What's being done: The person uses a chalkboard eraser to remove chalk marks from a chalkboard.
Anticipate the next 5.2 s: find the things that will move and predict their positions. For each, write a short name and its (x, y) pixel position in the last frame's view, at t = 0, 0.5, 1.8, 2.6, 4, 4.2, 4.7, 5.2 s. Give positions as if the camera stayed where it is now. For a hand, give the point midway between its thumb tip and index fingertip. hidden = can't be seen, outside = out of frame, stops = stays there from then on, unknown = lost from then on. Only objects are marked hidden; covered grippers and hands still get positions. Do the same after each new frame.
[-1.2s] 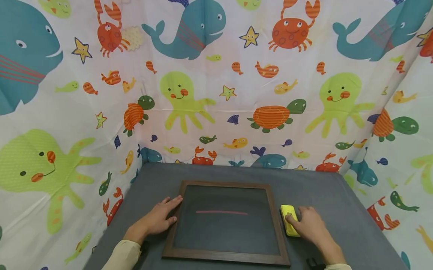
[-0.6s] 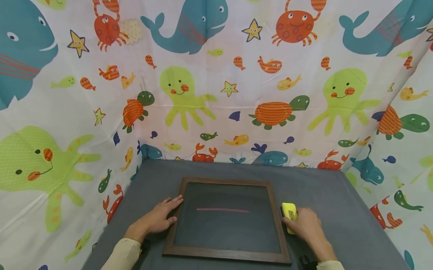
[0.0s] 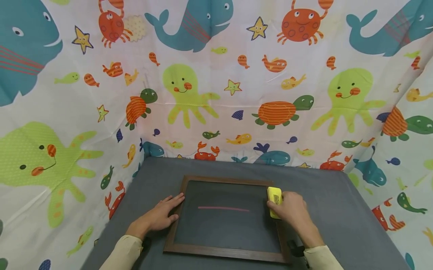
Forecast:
yellow chalkboard eraser: (275, 202) (258, 209) (211, 204) (195, 205) (256, 210) (262, 211) (260, 210) (244, 207)
right hand: (275, 203) (259, 208) (212, 203) (198, 200) (257, 206) (262, 207) (261, 208) (246, 204)

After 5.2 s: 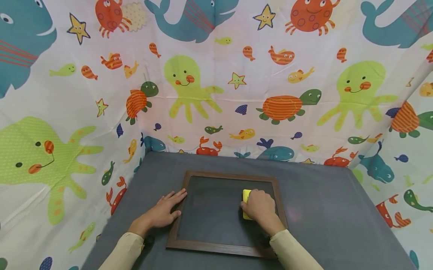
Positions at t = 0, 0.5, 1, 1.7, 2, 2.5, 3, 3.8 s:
yellow chalkboard eraser: (248, 204) (226, 201) (208, 196) (199, 197) (197, 201) (199, 214) (204, 202) (272, 174)
right hand: (249, 201) (228, 198) (210, 196) (202, 195) (200, 199) (201, 211) (206, 201) (272, 171)

